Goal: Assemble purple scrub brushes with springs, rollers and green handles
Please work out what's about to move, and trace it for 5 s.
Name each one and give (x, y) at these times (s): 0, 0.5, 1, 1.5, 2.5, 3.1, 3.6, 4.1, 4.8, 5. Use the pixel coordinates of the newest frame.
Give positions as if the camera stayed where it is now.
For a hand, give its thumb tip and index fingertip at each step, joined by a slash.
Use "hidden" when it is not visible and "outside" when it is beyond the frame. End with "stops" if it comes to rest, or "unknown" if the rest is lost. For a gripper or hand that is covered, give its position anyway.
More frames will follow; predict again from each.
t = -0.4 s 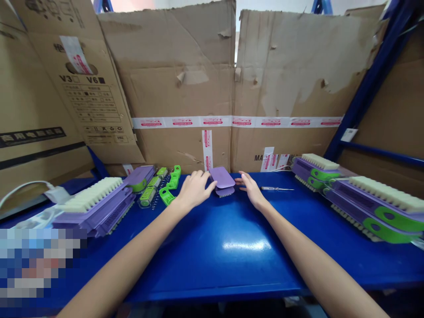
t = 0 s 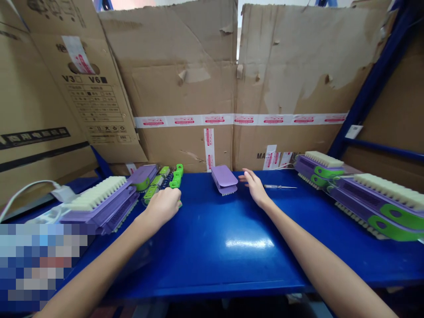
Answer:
purple scrub brush body: (225, 179) (225, 179) (219, 179) (222, 182) (218, 185) (218, 183) (223, 183) (223, 180) stops
green U-shaped handle: (178, 203) (244, 172) (243, 177) (239, 184) (235, 186) (234, 183) (237, 183) (234, 187) (234, 184) (239, 182)
left hand: (180, 201)/(177, 205) (234, 183)/(234, 184) (215, 181)/(217, 179) (231, 195)/(226, 174) (225, 192)/(224, 175) (224, 191)/(224, 173) (226, 192)/(230, 170) (231, 191)/(228, 168) (216, 184)/(213, 172) (217, 180)/(211, 174)
right hand: (245, 171)/(241, 169) (249, 163)/(242, 162) (244, 171)/(242, 171) (239, 177)/(236, 177) (235, 180)/(233, 170) (234, 178)/(236, 168) (235, 175)/(238, 166) (236, 175)/(234, 166) (241, 175)/(244, 168) (243, 174)/(245, 167)

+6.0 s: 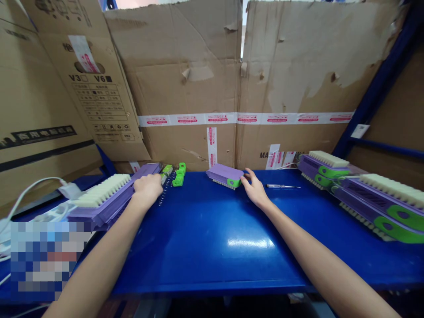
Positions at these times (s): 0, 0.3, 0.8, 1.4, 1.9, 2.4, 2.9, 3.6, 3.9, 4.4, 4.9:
purple scrub brush body: (225, 175) (225, 175) (225, 175) (224, 175) (230, 175) (238, 174) (241, 174) (244, 171) stops
green U-shaped handle: (233, 184) (233, 184) (233, 184) (234, 183) (244, 179) hidden hidden hidden hidden hidden hidden
clear plastic cover: (174, 180) (181, 176) (195, 174) (198, 184) (193, 188) stops
small green plate: (174, 182) (180, 180) (192, 178) hidden hidden hidden hidden (230, 194) (226, 199) stops
white roller: hidden (186, 173) hidden hidden hidden hidden (216, 188) (207, 186) (202, 184) stops
metal coil spring: (164, 193) (164, 193) (164, 193) (164, 193) (164, 193) (164, 193) (164, 193) (164, 193) (176, 189) (195, 181) (213, 174)
left hand: (159, 188)/(158, 184) (185, 171)/(178, 165) (196, 168)/(197, 169) (199, 176)/(196, 177) (197, 175)/(193, 174) (219, 187)/(216, 182) (213, 183)/(215, 181) (222, 186)/(220, 187) (178, 178)/(176, 177) (161, 181)/(161, 176) (212, 176)/(210, 171)
right hand: (241, 177)/(244, 168) (239, 177)/(242, 166) (239, 177)/(242, 166) (235, 185)/(237, 167) (239, 183)/(239, 167) (245, 177)/(246, 166) (246, 176)/(246, 165) (232, 187)/(227, 180) (230, 195)/(228, 187) (229, 194)/(227, 187) (228, 189)/(222, 173)

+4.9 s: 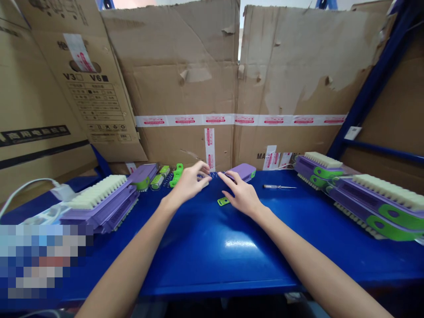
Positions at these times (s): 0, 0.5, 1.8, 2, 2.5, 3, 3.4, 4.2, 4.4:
small green plate: (223, 201) (226, 197) (223, 187) (223, 185) (221, 189) (221, 187) stops
metal coil spring: (211, 175) (240, 175) (246, 181) (244, 181) (241, 188) (242, 183) (245, 179) (240, 190) (240, 191)
left hand: (210, 177)/(208, 172) (226, 199)/(226, 195) (228, 192)/(227, 184) (227, 188)/(226, 182) (224, 193)/(226, 177) (224, 185)/(221, 178) (231, 190)/(224, 180) (224, 187)/(223, 177) (224, 187)/(225, 178)
right hand: (226, 190)/(220, 173) (233, 184)/(233, 183) (227, 185)/(228, 182) (227, 185)/(228, 183) (225, 192)/(222, 185) (226, 186)/(226, 183) (227, 182)/(229, 183) (225, 191)/(222, 182) (225, 191)/(223, 184)

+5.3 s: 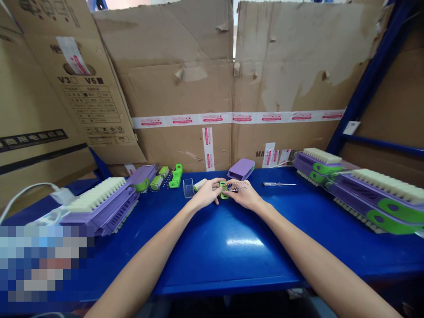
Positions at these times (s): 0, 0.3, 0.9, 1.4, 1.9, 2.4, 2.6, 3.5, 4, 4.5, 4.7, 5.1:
metal coil spring: (237, 186) (235, 185) (235, 187) (238, 188) (223, 188) (227, 169) (230, 179) (232, 188) (236, 189) (232, 182) (238, 184) (236, 181)
left hand: (225, 189)/(227, 181) (225, 191)/(228, 182) (224, 191)/(228, 183) (228, 191)/(231, 183) (229, 190)/(230, 185) (228, 189)/(227, 178) (227, 192)/(229, 181) (226, 192)/(232, 184) (229, 193)/(233, 187) (230, 198)/(228, 179) stops
right hand: (225, 191)/(222, 188) (224, 192)/(220, 186) (225, 192)/(222, 189) (223, 191)/(224, 186) (223, 194)/(220, 188) (223, 188)/(221, 182) (223, 191)/(221, 187) (224, 192)/(222, 187) (223, 193)/(222, 188) (223, 191)/(221, 188) (225, 190)/(223, 185) (224, 189)/(221, 177)

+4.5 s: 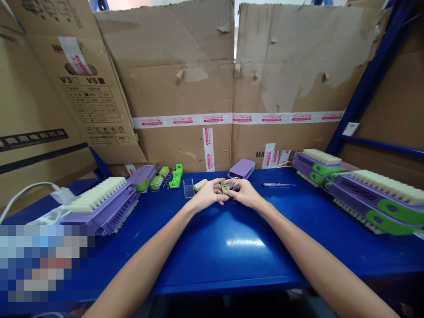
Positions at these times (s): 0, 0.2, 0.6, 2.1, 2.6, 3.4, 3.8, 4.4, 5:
purple scrub brush body: (242, 169) (242, 169) (242, 169) (241, 170) (240, 171) (235, 177) (235, 179) stops
small green plate: (226, 188) (224, 188) (224, 186) (212, 184) (213, 189) (212, 185) (215, 187) (214, 188) (219, 187)
metal coil spring: (233, 183) (238, 184) (236, 182) (222, 177) (224, 182) (219, 182) (221, 185) (221, 185) hidden
left hand: (230, 199)/(228, 180) (230, 200)/(227, 179) (230, 198)/(226, 180) (219, 187)/(210, 176) (220, 190)/(210, 186) (221, 191)/(215, 181) (223, 194)/(217, 183) (223, 193)/(214, 186) (225, 192)/(220, 184)
right hand: (224, 192)/(221, 188) (225, 190)/(223, 185) (224, 189)/(221, 178) (247, 185)/(239, 169) (247, 185)/(239, 169) (244, 183)/(235, 168) (243, 175)/(245, 167) stops

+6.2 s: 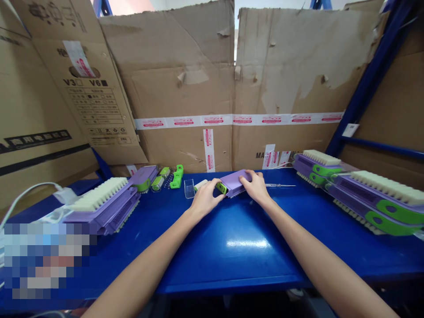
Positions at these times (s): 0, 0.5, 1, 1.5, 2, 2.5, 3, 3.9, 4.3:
clear plastic cover: (189, 188) (189, 188) (189, 188) (189, 188) (191, 187) (192, 186) (192, 185) (216, 187) (206, 195)
left hand: (224, 195)/(223, 183) (225, 197)/(222, 185) (222, 192)/(222, 187) (219, 194)/(224, 188) (202, 182)/(196, 181) (192, 191)/(190, 184) (196, 187)/(188, 182) (215, 191)/(214, 177) (203, 201)/(203, 188)

